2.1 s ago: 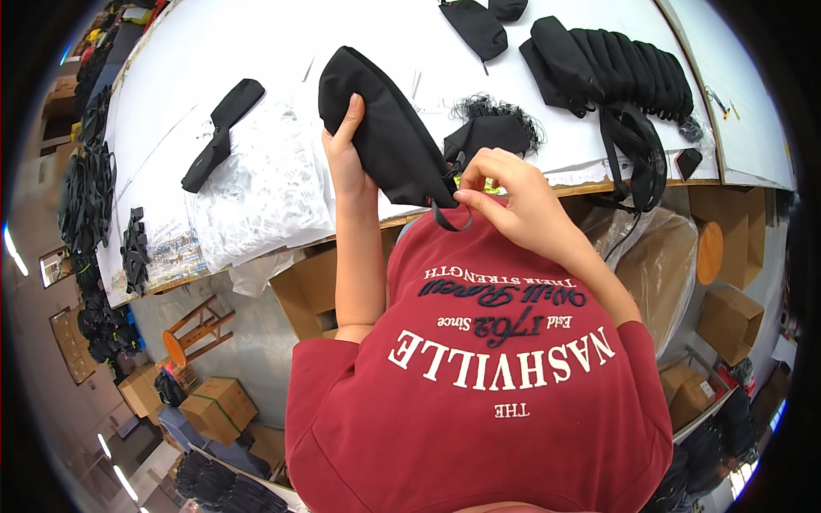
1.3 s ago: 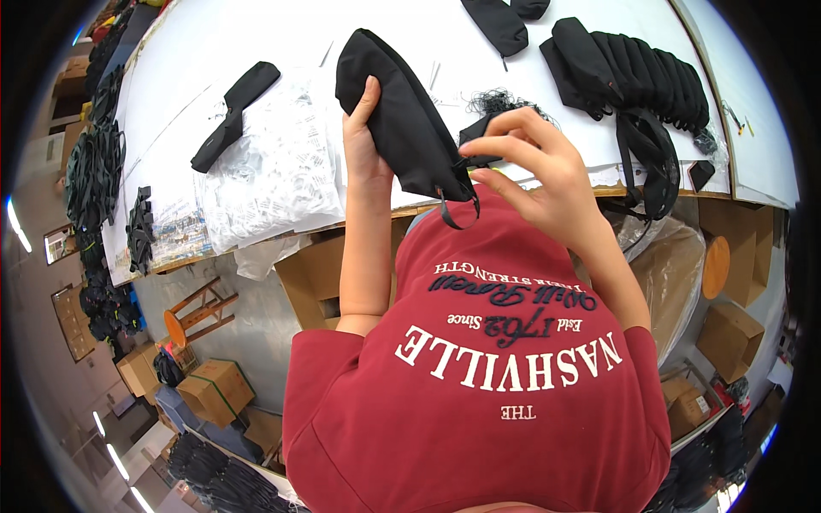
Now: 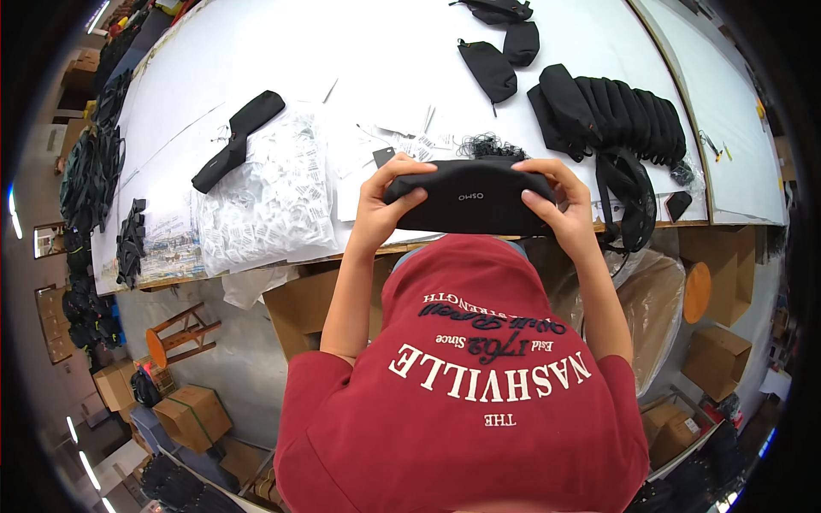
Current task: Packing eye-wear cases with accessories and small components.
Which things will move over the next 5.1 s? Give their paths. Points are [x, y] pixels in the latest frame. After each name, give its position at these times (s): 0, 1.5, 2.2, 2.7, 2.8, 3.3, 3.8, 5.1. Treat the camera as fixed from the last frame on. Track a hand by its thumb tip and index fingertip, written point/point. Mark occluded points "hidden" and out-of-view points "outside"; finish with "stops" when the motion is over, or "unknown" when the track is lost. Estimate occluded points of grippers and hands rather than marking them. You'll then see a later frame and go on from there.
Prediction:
black zippered eyewear case: [470, 198] [579, 105] stops
black and white hang tag cards: hidden [351, 196] [336, 194] [382, 179] [403, 178] [457, 180] [450, 175] [486, 198]
thin black tag string: hidden [537, 172] [577, 181] [589, 161] [595, 150] [516, 152] [476, 163] [490, 193]
left hand: [428, 193]/[425, 162] [356, 203]/[324, 186] [338, 190]/[322, 190] [404, 181]/[384, 166] [428, 190]/[415, 175] [475, 176]/[466, 176] [464, 174]/[455, 171] [442, 219]/[432, 210]
right hand: [521, 192]/[519, 165] [539, 175]/[545, 176] [576, 187]/[585, 186] [596, 155]/[591, 158] [609, 146]/[602, 147] [519, 154]/[517, 152] [482, 174]/[486, 171] [494, 199]/[498, 204]

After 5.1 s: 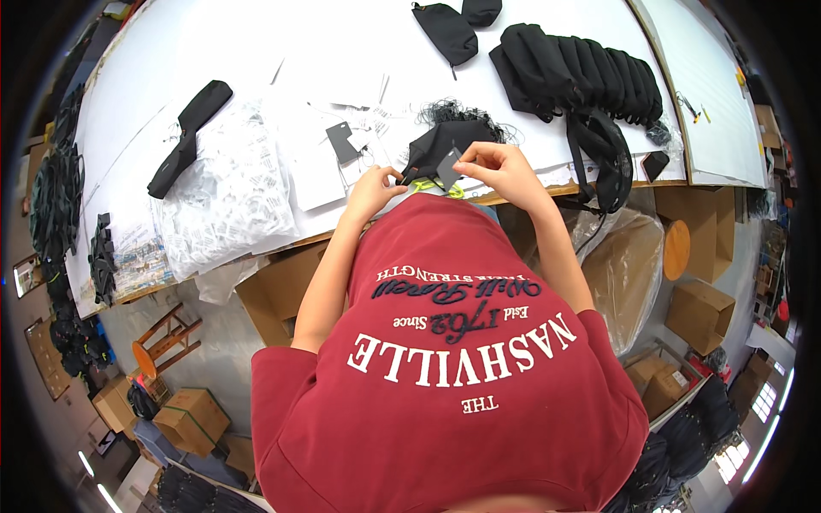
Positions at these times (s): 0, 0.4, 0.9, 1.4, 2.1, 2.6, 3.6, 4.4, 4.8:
black zippered eyewear case: [446, 144] [457, 148] [441, 162] [433, 166] [414, 191] [398, 196] [431, 191] [401, 199] [414, 214]
black and white hang tag cards: [450, 168] [482, 170] [477, 170] [469, 168] [444, 187] [425, 201] [435, 184] [433, 208] [456, 249]
thin black tag string: [454, 163] [460, 184] [455, 184] [462, 158] [417, 163] [406, 174] [428, 164] [420, 167] [422, 191]
left hand: [406, 190]/[395, 182] [441, 168]/[442, 171] [441, 184]/[447, 178] [417, 155]/[420, 152] [408, 170]/[411, 167] [392, 173]/[394, 170] [420, 172]/[418, 171] [417, 160]/[414, 157] [415, 191]/[439, 175]
right hand: [459, 169]/[464, 173] [468, 191]/[474, 193] [457, 192]/[457, 189] [494, 156]/[502, 149] [403, 164]/[394, 150] [422, 186]/[421, 182] [436, 161]/[435, 167] [422, 187]/[424, 190] [425, 217]/[439, 217]

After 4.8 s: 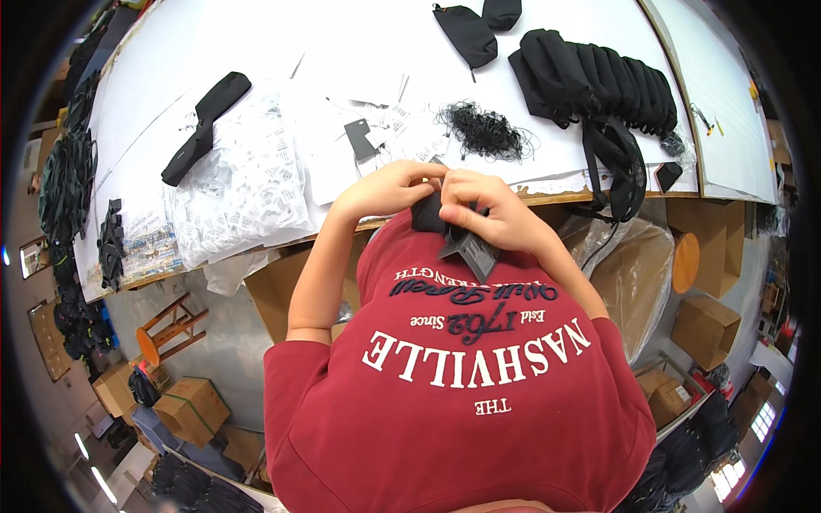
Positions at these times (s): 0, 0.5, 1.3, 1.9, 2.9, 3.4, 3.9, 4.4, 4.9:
black zippered eyewear case: [430, 213] [416, 197] [395, 196] [407, 194] [448, 189] [457, 199] [456, 191] [457, 178] [421, 157]
black and white hang tag cards: [471, 249] [475, 246] [538, 192] [550, 91] [450, 115] hidden hidden hidden hidden
thin black tag string: [440, 190] [447, 199] [473, 162] hidden hidden hidden hidden hidden hidden
left hand: [431, 191]/[455, 175] [406, 183]/[414, 167] [373, 201]/[371, 193] [390, 199]/[385, 192] [426, 203]/[422, 190] [453, 207]/[454, 195] [384, 133]/[369, 125] [395, 117]/[388, 112] [406, 133]/[405, 118]
right hand: [442, 216]/[455, 216] [449, 210]/[449, 208] [588, 165]/[514, 164] [550, 98]/[541, 103] [460, 138]/[490, 141] [472, 201]/[485, 192] [481, 222]/[497, 214] [473, 199]/[490, 197] [444, 183]/[460, 181]

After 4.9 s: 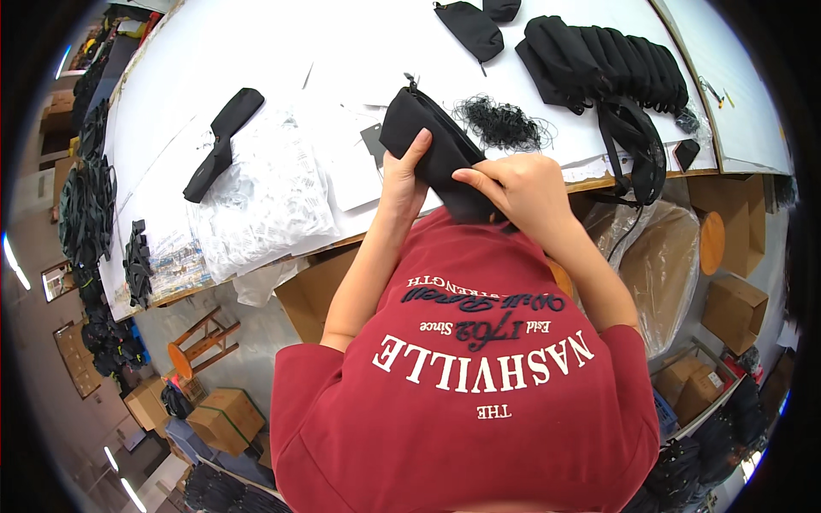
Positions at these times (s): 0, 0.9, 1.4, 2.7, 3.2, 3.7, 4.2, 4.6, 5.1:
black zippered eyewear case: [439, 154] [436, 137] [435, 139] [425, 130] [457, 177] [474, 164] [596, 33] [587, 45] [587, 45]
left hand: [422, 131]/[419, 117] [402, 109]/[400, 96] [395, 107]/[399, 95] [385, 80]/[403, 78] [415, 173]/[384, 109] [427, 153]/[424, 146] [361, 182]/[322, 178] [365, 177]/[327, 172] [357, 180]/[328, 169]
right hand: [464, 177]/[480, 174] [492, 196]/[501, 168] [517, 176]/[513, 169] [483, 183]/[483, 160] [525, 159]/[496, 158] [525, 176]/[519, 155] [610, 65]/[608, 48] [560, 107]/[560, 103] [544, 131]/[549, 129]

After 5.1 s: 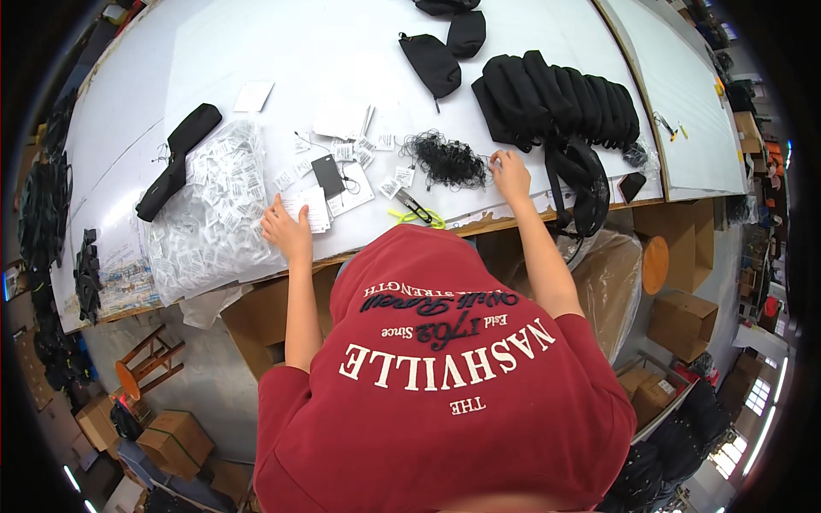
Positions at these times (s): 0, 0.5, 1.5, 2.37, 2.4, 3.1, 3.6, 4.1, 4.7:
black and white hang tag cards: [305, 209] [292, 200] [353, 204] [384, 189] [386, 189] [395, 197] [393, 200] [389, 223] [408, 179]
thin black tag string: [491, 163] [512, 145] [529, 154] [486, 157] [469, 165] [419, 183] [414, 182] [403, 197] [400, 151]
left hand: [304, 208]/[277, 195] [290, 194]/[270, 191] [363, 188]/[358, 183] [392, 194]/[385, 181] [398, 191]/[392, 180] [408, 196]/[397, 186] [405, 195]/[402, 184] [388, 192]/[396, 197] [386, 119]/[387, 128]
right hand: [491, 165]/[496, 163] [518, 138]/[522, 141] [536, 156]/[535, 148] [490, 157]/[485, 160] [477, 162]/[473, 166] [420, 192]/[428, 193] [418, 191]/[425, 191] [409, 201]/[413, 197] [407, 154]/[402, 164]

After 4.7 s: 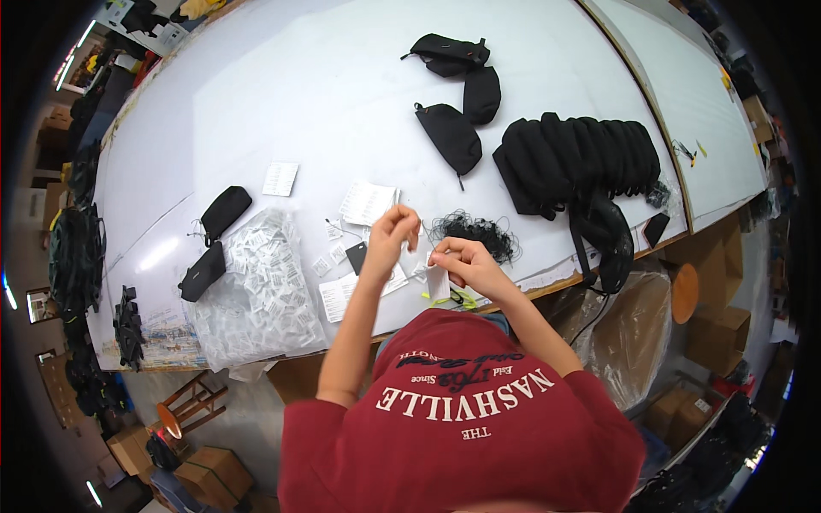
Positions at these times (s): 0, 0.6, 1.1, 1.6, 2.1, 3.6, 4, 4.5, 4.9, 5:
black zippered eyewear case: [450, 137] [446, 143] [451, 145] [426, 290] [446, 331] [448, 328] [457, 337] [465, 338] stops
black and white hang tag cards: [437, 278] [470, 239] [468, 261] [495, 311] hidden [473, 344] [476, 341] [484, 333] [479, 342] [479, 344]
thin black tag string: [428, 253] [465, 248] [457, 279] [461, 309] [443, 314] [456, 326] [460, 322] stops
left hand: [413, 216]/[415, 223] [407, 118]/[402, 115] [421, 130]/[425, 141] [413, 264]/[426, 271] [431, 321]/[440, 310] [447, 332]/[445, 333] [454, 329]/[450, 331] [457, 328]/[458, 327] stops
right hand: [435, 256]/[431, 264] [474, 240]/[465, 247] [463, 279]/[464, 278] [471, 308]/[470, 306] [453, 323]/[450, 315] [465, 314]/[463, 310] [464, 313]/[465, 308] [462, 323]/[465, 316] [462, 312]/[461, 308] [462, 314]/[462, 310]

